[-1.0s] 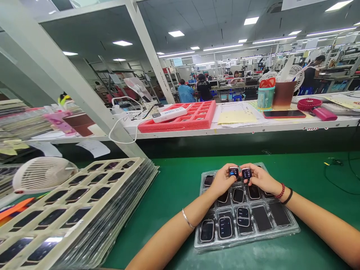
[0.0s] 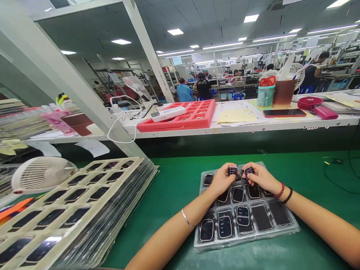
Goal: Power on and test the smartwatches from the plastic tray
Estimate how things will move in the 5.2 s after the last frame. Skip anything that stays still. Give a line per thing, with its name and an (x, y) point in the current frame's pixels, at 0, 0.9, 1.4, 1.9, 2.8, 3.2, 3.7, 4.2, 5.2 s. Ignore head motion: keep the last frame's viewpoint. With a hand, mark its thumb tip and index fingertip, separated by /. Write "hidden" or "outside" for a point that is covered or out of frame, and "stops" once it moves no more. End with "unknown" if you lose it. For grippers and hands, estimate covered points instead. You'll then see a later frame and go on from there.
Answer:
right hand: (248, 177)/(243, 170) (247, 172)/(242, 170) (248, 170)/(242, 169) (248, 176)/(241, 170) (247, 175)/(241, 172) (248, 176)/(242, 168) (247, 177)/(240, 170) (247, 178)/(241, 169) (250, 181)/(240, 170)

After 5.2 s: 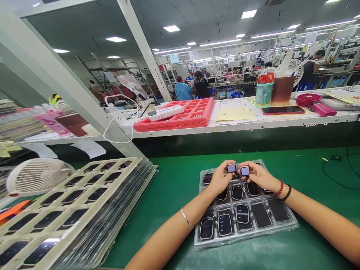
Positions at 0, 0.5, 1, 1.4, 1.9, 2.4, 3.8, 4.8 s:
left hand: (232, 176)/(236, 164) (235, 174)/(236, 164) (236, 174)/(235, 160) (236, 173)/(236, 165) (236, 170)/(237, 169) (234, 167)/(237, 164) (235, 173)/(236, 161) (235, 176)/(236, 161)
right hand: (249, 179)/(239, 168) (248, 174)/(242, 165) (247, 175)/(241, 166) (247, 175)/(240, 167) (246, 170)/(241, 170) (245, 172)/(244, 172) (246, 176)/(242, 167) (247, 177)/(241, 167)

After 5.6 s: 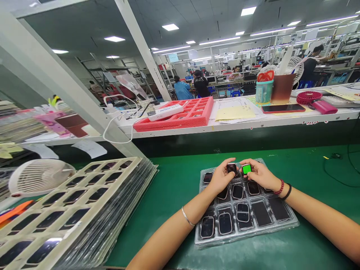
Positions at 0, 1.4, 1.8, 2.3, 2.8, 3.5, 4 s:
square smartwatch body: (231, 169) (229, 160) (232, 165) (235, 168) (235, 170) stops
square smartwatch body: (246, 169) (251, 158) (247, 164) (248, 168) stops
left hand: (235, 174)/(236, 159) (225, 157)/(234, 161) (237, 172)/(233, 159) (237, 174)/(238, 160) (237, 175)/(239, 163) stops
right hand: (248, 175)/(240, 165) (255, 154)/(244, 162) (247, 171)/(244, 159) (247, 175)/(243, 166) stops

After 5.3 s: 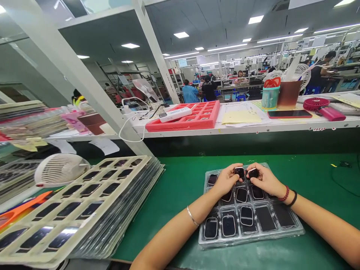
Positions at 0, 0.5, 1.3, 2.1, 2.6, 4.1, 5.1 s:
square smartwatch body: (239, 173) (239, 170) hidden (247, 172) (238, 168) hidden (236, 168)
square smartwatch body: (253, 173) (253, 173) (251, 172) (257, 169) (263, 167) hidden (260, 170)
right hand: (251, 180)/(248, 172) (252, 179)/(247, 171) (254, 167)/(247, 164) unknown

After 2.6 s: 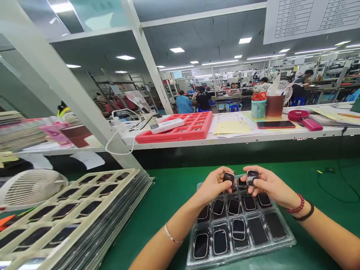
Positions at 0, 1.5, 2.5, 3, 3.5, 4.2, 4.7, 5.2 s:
square smartwatch body: (253, 177) hidden (250, 180) (246, 178) (244, 181) (243, 181) (244, 179) (244, 183)

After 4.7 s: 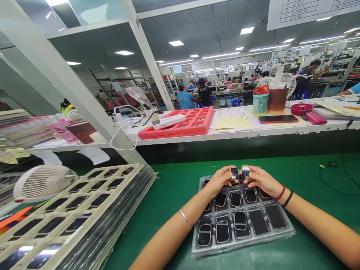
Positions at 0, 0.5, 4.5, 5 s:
left hand: (235, 174)/(236, 168) (235, 180)/(235, 165) outside outside

